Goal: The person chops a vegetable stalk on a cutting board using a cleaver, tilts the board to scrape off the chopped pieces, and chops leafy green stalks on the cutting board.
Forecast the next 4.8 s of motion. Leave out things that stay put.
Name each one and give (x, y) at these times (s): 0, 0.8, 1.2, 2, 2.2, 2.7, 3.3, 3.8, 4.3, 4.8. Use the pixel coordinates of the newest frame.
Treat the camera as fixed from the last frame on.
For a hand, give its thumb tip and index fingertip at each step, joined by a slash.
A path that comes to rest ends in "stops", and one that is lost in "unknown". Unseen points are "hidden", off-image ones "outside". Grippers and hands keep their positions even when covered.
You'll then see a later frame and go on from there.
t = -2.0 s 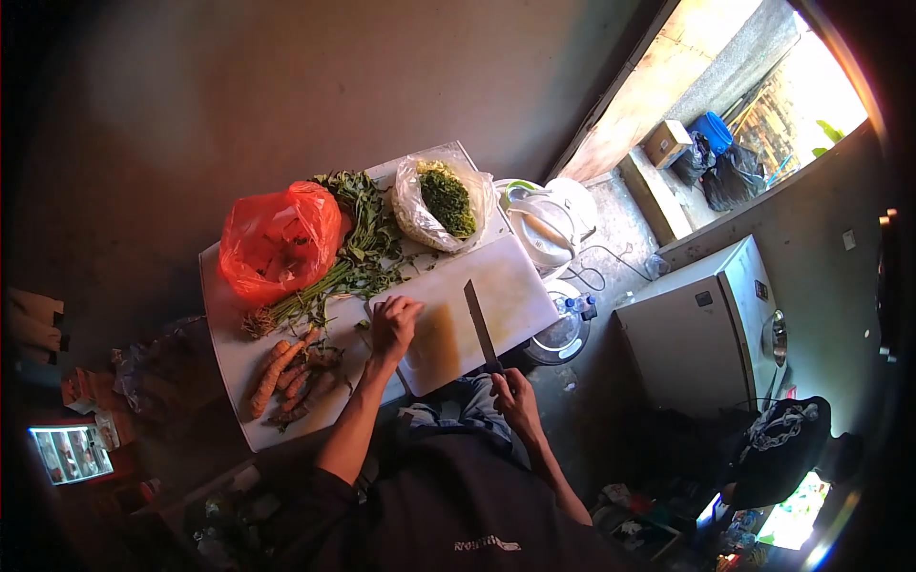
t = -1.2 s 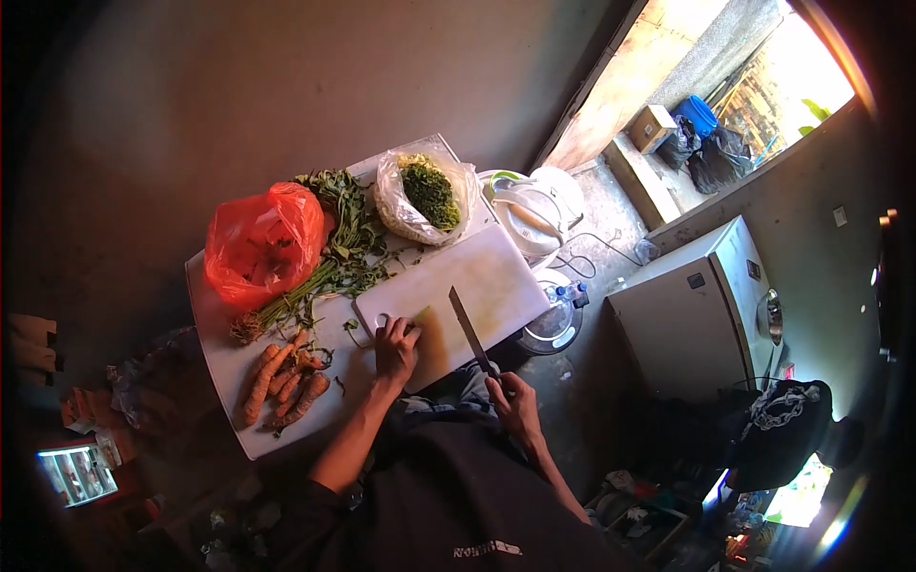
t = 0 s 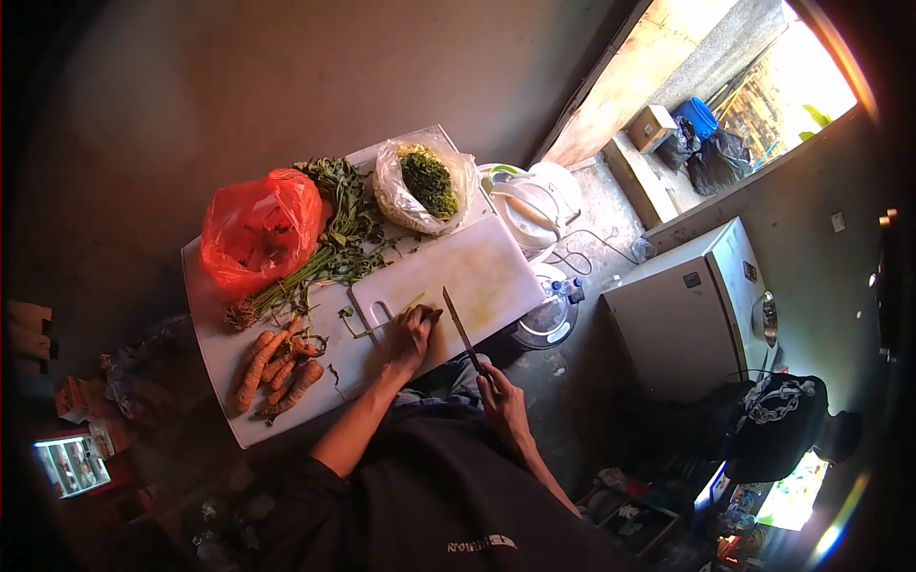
cleaver with a dark blade: (462, 332) (460, 326) (460, 323) (457, 308) (454, 307) (453, 305) (449, 300) (451, 300) (450, 296) (450, 291)
right hand: (481, 377)/(484, 363) (477, 371)/(481, 356) (477, 368)/(480, 355) (478, 347)/(479, 338) (471, 347)/(474, 336) (471, 345)/(471, 336) (467, 341)/(468, 332) (469, 341)/(470, 333) (468, 335)/(469, 327) (470, 328)/(469, 321)

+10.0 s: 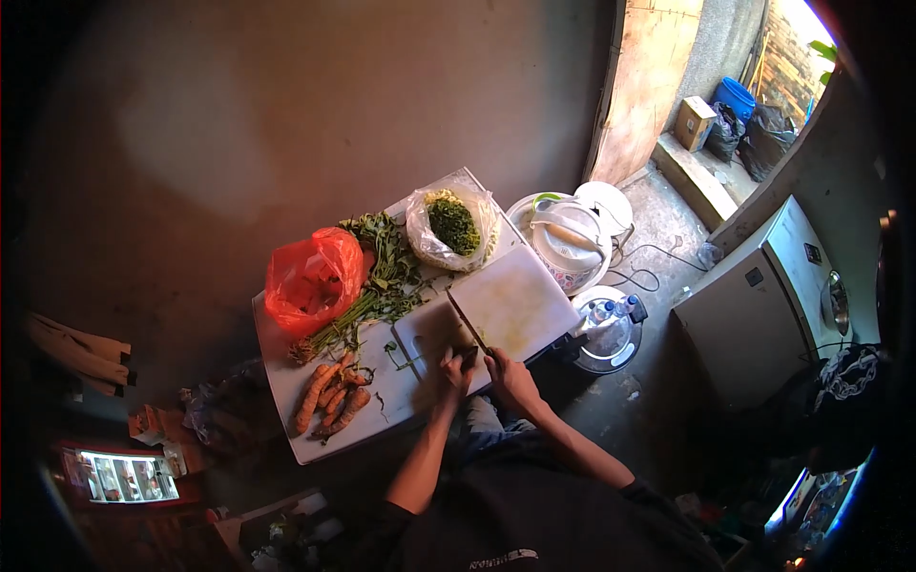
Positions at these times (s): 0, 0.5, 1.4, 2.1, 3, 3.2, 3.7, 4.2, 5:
left hand: (473, 361)/(465, 356) (472, 353)/(459, 342) (468, 366)/(462, 355) (471, 364)/(461, 355) (454, 345)/(451, 331) (449, 345)/(451, 333) (461, 358)/(463, 349) (468, 364)/(462, 353) (469, 362)/(460, 360)

